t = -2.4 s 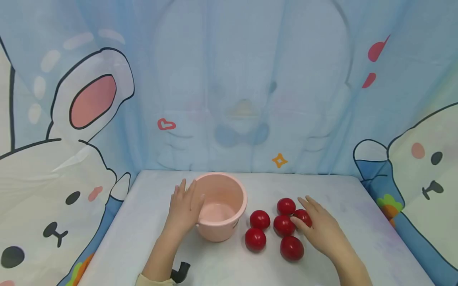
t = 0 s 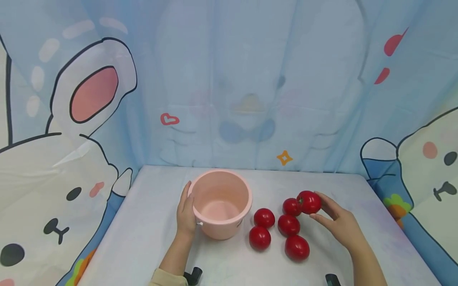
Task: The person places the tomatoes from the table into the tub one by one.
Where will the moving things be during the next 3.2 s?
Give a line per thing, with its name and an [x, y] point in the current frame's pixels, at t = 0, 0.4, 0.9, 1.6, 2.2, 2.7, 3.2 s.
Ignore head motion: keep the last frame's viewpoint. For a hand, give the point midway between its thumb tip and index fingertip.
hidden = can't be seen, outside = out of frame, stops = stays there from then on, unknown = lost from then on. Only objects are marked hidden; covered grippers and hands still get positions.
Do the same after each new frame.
red tomato: [308, 202] [287, 184] [252, 174] [222, 176] [212, 192] [212, 202] [210, 212]
right hand: [322, 200] [302, 184] [267, 172] [236, 173] [224, 188] [224, 200] [225, 197]

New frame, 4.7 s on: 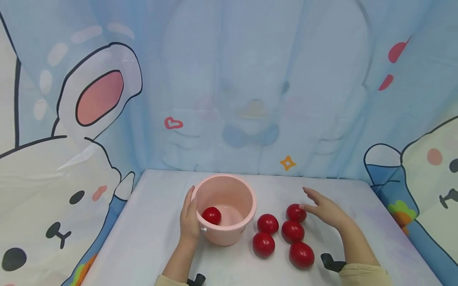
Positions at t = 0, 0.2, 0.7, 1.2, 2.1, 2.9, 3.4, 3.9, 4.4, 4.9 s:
red tomato: [296, 213] [296, 213] [296, 213] [297, 213] [294, 191] [273, 173] [236, 172] [216, 191] [214, 202] [215, 202]
right hand: [310, 195] [310, 199] [307, 207] [306, 210] [306, 187] [285, 169] [248, 168] [227, 187] [224, 198] [223, 199]

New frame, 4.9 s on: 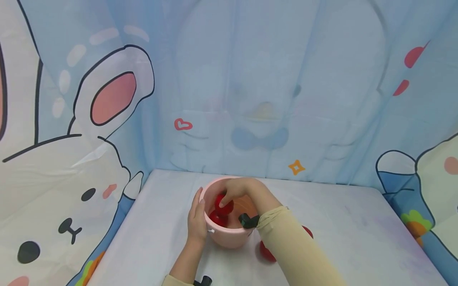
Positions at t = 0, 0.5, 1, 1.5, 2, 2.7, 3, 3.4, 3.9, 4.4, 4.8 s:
red tomato: [224, 204] [239, 224] stops
red tomato: [308, 233] [308, 233] [308, 233] [308, 233] [308, 233] [307, 239] [306, 238] [306, 237] [309, 223] [308, 204] [303, 197]
right hand: [231, 201] [231, 195] [257, 178] [309, 210] [308, 225] [310, 231] [310, 231] [311, 230] [314, 216] [315, 198] [312, 192]

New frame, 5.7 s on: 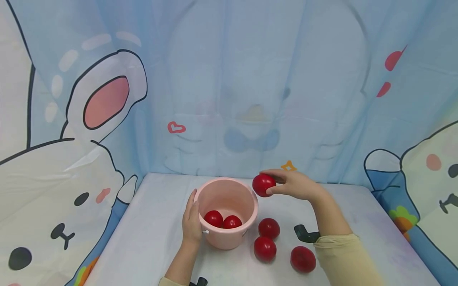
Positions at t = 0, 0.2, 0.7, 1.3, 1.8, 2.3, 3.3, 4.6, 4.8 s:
red tomato: [264, 184] [256, 184] [237, 184] [218, 191] [218, 201] [229, 211] stops
right hand: [274, 181] [267, 180] [248, 180] [228, 188] [227, 199] [225, 203] [260, 180] [312, 253] [312, 253]

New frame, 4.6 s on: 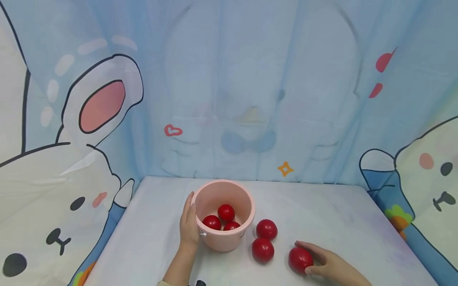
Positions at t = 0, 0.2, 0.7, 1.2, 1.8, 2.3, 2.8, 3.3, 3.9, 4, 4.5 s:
red tomato: [301, 260] [301, 259] [301, 259] [300, 252] [297, 232] [293, 217] [283, 203] [261, 194] [237, 188] [233, 188] [217, 193]
right hand: [309, 253] [309, 254] [309, 253] [309, 246] [306, 227] [303, 212] [294, 199] [273, 190] [248, 184] [244, 184] [228, 190]

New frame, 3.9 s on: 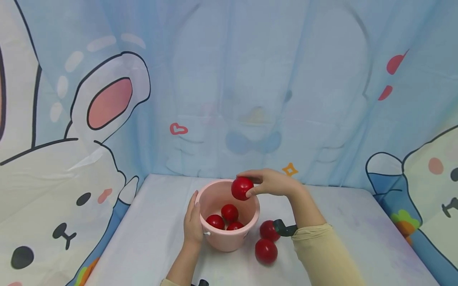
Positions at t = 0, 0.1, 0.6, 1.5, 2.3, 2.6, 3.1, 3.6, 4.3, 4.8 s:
red tomato: [243, 188] [238, 188] [222, 192] [218, 206] stops
right hand: [253, 185] [249, 184] [232, 190] [227, 204] [227, 203] [227, 196] [245, 186] [281, 197] [287, 221] [283, 225]

